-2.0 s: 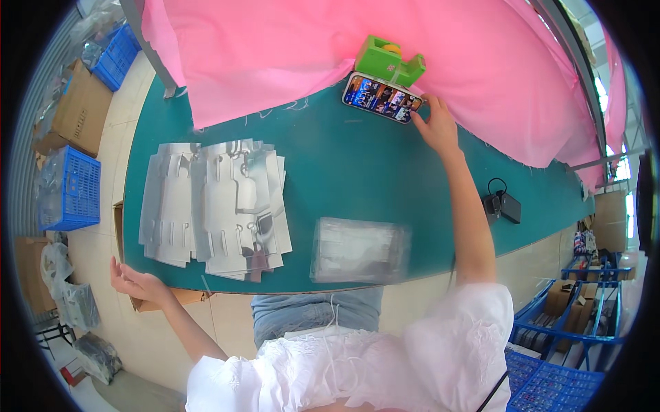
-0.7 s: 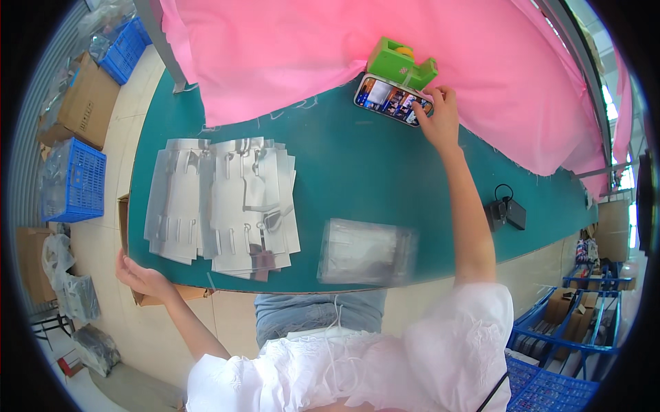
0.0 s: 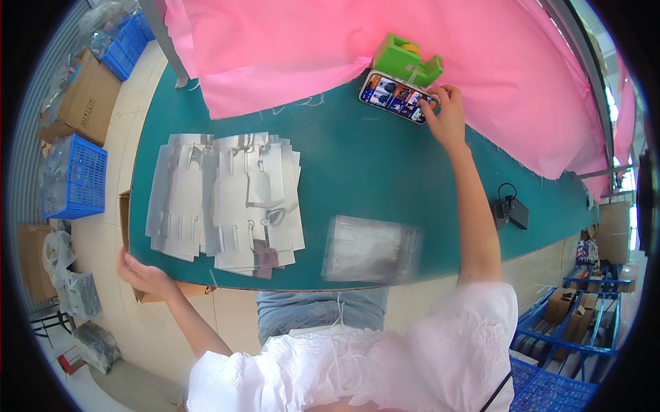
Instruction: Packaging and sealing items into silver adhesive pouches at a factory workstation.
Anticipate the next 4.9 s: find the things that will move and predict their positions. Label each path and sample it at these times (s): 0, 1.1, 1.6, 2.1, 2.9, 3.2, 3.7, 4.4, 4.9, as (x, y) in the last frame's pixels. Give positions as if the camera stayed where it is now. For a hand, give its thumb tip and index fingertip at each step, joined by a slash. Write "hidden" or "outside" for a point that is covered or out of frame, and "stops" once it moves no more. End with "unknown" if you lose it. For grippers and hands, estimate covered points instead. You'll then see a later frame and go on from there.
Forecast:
right hand: (423, 102)/(431, 92) (432, 104)/(432, 91) (428, 105)/(432, 91) (418, 99)/(430, 91) (423, 103)/(431, 91) (423, 102)/(431, 92) (415, 96)/(425, 85) (395, 84)/(407, 79) (403, 85)/(406, 80)

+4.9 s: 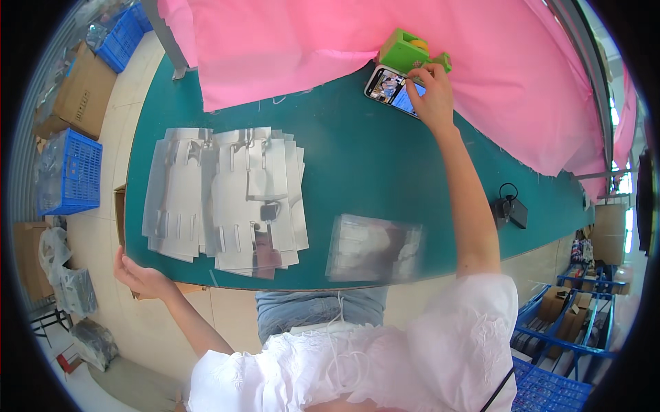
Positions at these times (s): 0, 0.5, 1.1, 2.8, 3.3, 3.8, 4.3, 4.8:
clear plastic adhesive pouch: hidden hidden hidden hidden (426, 319) (398, 309) (386, 309) (388, 313)
right hand: (409, 82)/(412, 76) (409, 81)/(413, 77) (408, 80)/(415, 75) outside (414, 312)/(435, 273) (410, 268)/(419, 254) (403, 279)/(408, 270) (399, 286)/(406, 285)

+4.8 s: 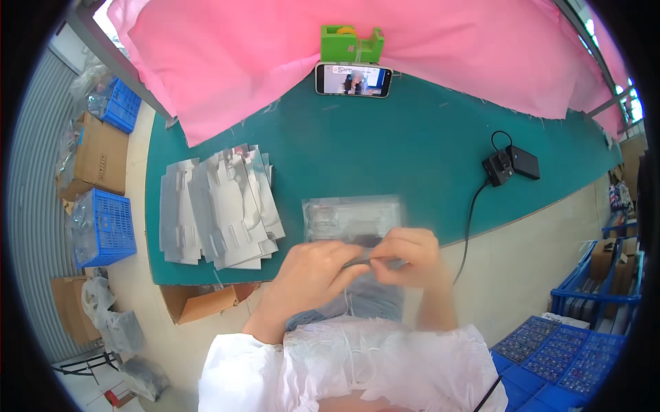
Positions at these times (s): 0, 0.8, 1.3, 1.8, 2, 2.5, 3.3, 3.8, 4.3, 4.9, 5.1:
clear plastic adhesive pouch: (366, 288) (373, 291) (374, 294) (370, 293) (371, 293) (360, 291) (350, 293) (355, 296) (356, 296) stops
left hand: (361, 268)/(360, 257) (353, 282)/(350, 273) (341, 288)/(340, 279) (336, 288)/(336, 274) (332, 284)/(336, 268) (348, 281)/(361, 253) (366, 267)/(365, 224) (367, 270)/(369, 234) (362, 272)/(371, 254) (367, 267)/(376, 238) (366, 272)/(377, 248)
right hand: (375, 259)/(377, 256) (378, 273)/(379, 272) (382, 276)/(379, 272) (386, 270)/(386, 268) (390, 268)/(388, 266) (363, 282)/(361, 269) (372, 256)/(382, 231) (377, 259)/(370, 244) (376, 262)/(374, 256) stops

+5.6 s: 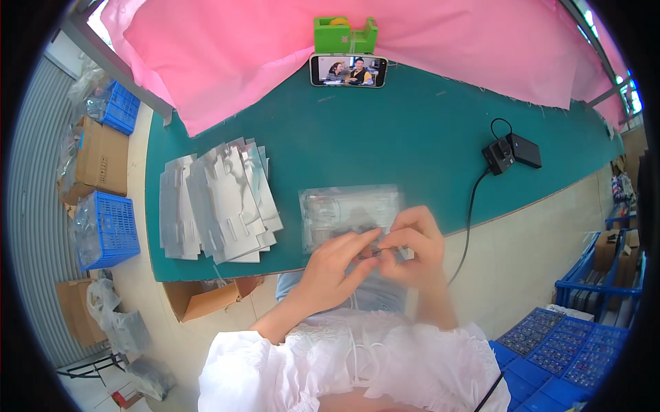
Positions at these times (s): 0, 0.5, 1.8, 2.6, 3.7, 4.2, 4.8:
clear plastic adhesive pouch: (363, 286) (364, 286) (373, 291) (379, 293) (382, 293) stops
left hand: (373, 262)/(379, 231) (373, 256)/(378, 239) (372, 273)/(381, 250) (374, 270)/(379, 243) (373, 277)/(381, 247) stops
right hand: (383, 250)/(383, 245) (384, 250)/(383, 246) (392, 260)/(389, 253) (399, 260)/(397, 252) (406, 258)/(405, 250) stops

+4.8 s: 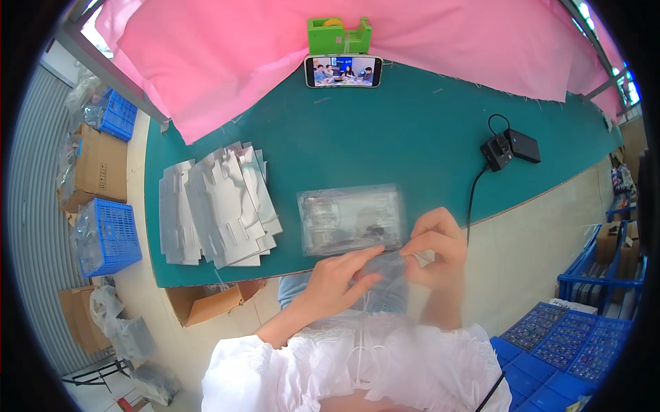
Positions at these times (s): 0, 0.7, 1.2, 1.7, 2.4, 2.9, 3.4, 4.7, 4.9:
clear plastic adhesive pouch: (386, 294) (386, 294) (386, 295) (384, 292) (375, 297) (372, 294) (373, 293) (363, 295) (363, 295)
left hand: (373, 278)/(381, 246) (373, 277)/(382, 249) (374, 277)/(383, 250) (375, 275)/(378, 247) (374, 277)/(377, 253) (367, 273)/(369, 252) (364, 273)/(365, 255) (360, 277)/(363, 261) (362, 284)/(364, 262)
right hand: (408, 259)/(406, 252) (407, 256)/(405, 249) (407, 258)/(403, 251) (409, 257)/(404, 246) (384, 270)/(384, 258) (384, 261)/(385, 255) unknown

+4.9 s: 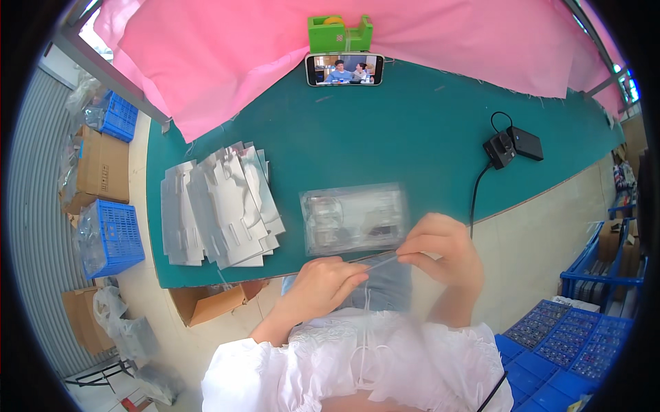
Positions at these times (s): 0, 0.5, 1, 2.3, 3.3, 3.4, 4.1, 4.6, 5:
left hand: (365, 283)/(367, 261) (360, 279)/(363, 262) (358, 281)/(362, 261) (345, 285)/(347, 246) (365, 261)/(361, 223) (367, 263)/(363, 225) (371, 259)/(365, 227) (369, 263)/(369, 249) (366, 264)/(372, 250)
right hand: (402, 259)/(404, 252) (402, 260)/(405, 252) (407, 260)/(410, 252) (409, 280)/(407, 264) (376, 254)/(383, 240) (377, 257)/(383, 243) (378, 251)/(370, 238) (380, 256)/(376, 248) (382, 258)/(378, 252)

